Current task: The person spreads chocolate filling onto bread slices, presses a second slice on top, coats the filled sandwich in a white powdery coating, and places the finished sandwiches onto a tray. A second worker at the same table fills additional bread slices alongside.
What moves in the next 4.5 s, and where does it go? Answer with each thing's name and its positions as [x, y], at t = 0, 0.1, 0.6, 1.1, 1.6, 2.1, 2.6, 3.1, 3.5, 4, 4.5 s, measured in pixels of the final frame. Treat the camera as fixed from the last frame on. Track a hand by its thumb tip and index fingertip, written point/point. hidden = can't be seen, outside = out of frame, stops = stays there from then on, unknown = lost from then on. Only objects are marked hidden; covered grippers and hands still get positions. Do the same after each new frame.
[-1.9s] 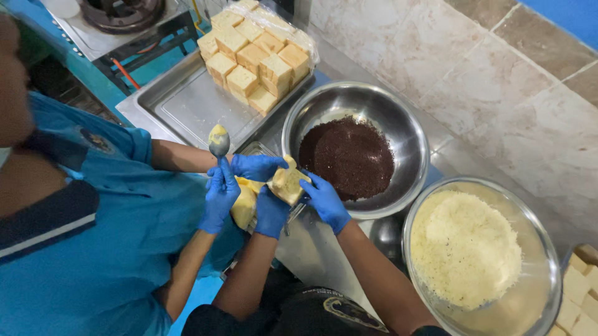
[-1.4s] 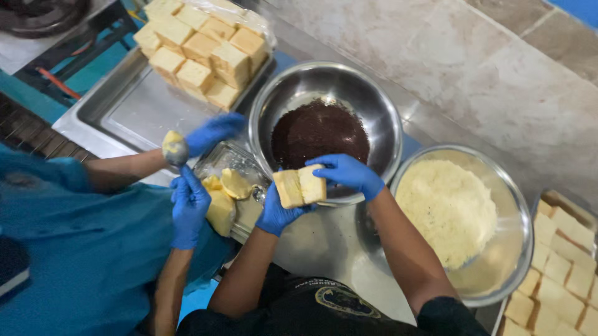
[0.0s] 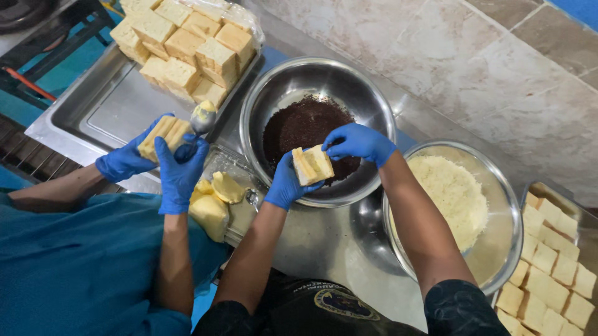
split thick slice of white bread: [313, 165] [316, 166] [317, 169] [322, 165] [321, 166] [320, 164] [318, 165] [317, 164] [291, 153] [291, 157] [306, 162]
left hand: [295, 151]/[312, 149] [298, 151]/[315, 149] [301, 154]/[320, 152] [303, 145]/[326, 144] [308, 156]/[315, 147] [311, 157]/[311, 144] [311, 158]/[310, 143] [309, 158]/[309, 144] [280, 148]/[281, 134] [279, 152]/[281, 136] [296, 154]/[301, 140]
right hand: [329, 153]/[324, 149] [327, 154]/[322, 151] [328, 160]/[324, 157] [326, 157]/[323, 151] [334, 156]/[330, 152] [332, 155]/[325, 150] [334, 160]/[327, 155] [333, 152]/[324, 147] [314, 174]/[308, 165] [314, 178]/[309, 176] [317, 157]/[311, 152]

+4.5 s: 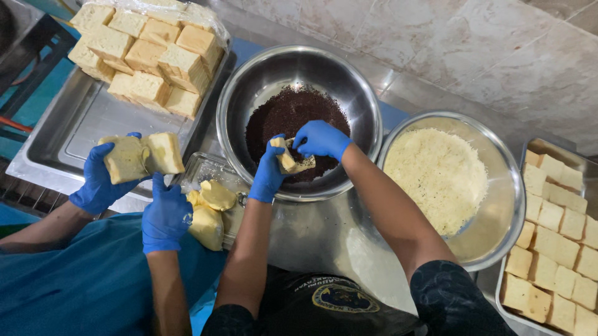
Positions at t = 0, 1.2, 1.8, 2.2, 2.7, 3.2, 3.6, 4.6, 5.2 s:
split thick slice of white bread: [292, 157] [274, 154] [321, 169] [333, 179] [375, 194] [413, 201] [415, 203] [420, 203] [423, 204]
left hand: [280, 150]/[283, 135] [257, 152]/[264, 138] [306, 167]/[311, 150] [321, 176]/[322, 157] [367, 185]/[371, 169] [410, 190]/[414, 175] [414, 194]/[417, 179] [416, 195]/[420, 179] [417, 193]/[424, 177]
right hand: [301, 151]/[294, 147] [369, 156]/[371, 140] [387, 201]/[381, 192] [382, 202]/[378, 191] [385, 214]/[381, 208] [436, 206]/[431, 197] [436, 201]/[430, 193] [447, 209]/[442, 204] [463, 201]/[459, 188]

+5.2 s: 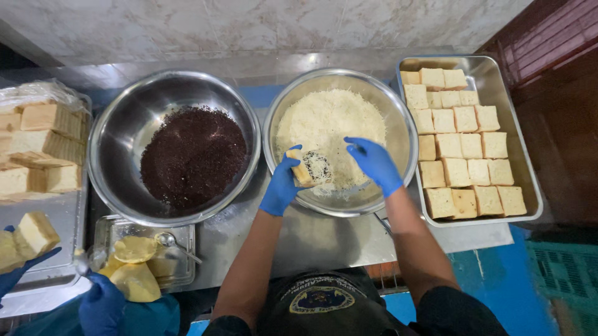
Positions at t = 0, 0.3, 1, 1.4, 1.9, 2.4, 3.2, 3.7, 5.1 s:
split thick slice of white bread: [309, 168] [313, 168] [389, 152] [453, 87] [432, 99] hidden hidden hidden hidden
split thick slice of white bread: [23, 243] [23, 243] [23, 243] [23, 243] [23, 243] [23, 243] [167, 207] [171, 200] [196, 181]
left hand: [296, 162]/[302, 144] [302, 158]/[301, 142] [334, 153]/[325, 138] [322, 164]/[310, 154] [323, 155]/[311, 147] [166, 230]/[173, 208] [129, 229]/[138, 205] [151, 210]/[147, 187] [164, 187]/[178, 171]
right hand: [343, 149]/[339, 139] [327, 165]/[323, 158] [400, 156]/[393, 150] [458, 80]/[457, 87] [436, 96]/[432, 97] [400, 93]/[395, 87] [165, 197]/[156, 191] [185, 167]/[179, 162] [174, 168]/[173, 167]

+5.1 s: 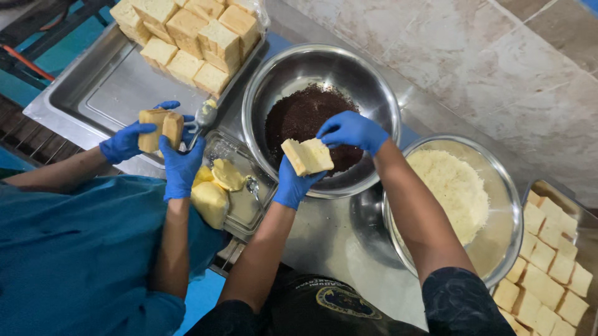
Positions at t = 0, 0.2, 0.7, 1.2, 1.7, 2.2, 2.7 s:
split thick slice of white bread: [307, 156] [313, 156] [310, 154] [307, 151] [302, 149] [279, 145] [297, 152]
left hand: [293, 146]/[312, 141] [299, 146]/[318, 142] [295, 146]/[312, 142] [295, 146]/[309, 141] [286, 142]/[305, 137] [259, 142]/[278, 134] [282, 146]/[297, 141]
right hand: [323, 141]/[319, 138] [326, 141]/[323, 137] [324, 150]/[317, 145] [325, 147]/[317, 143] [327, 145]/[316, 138] [304, 180]/[298, 170] [325, 146]/[321, 142]

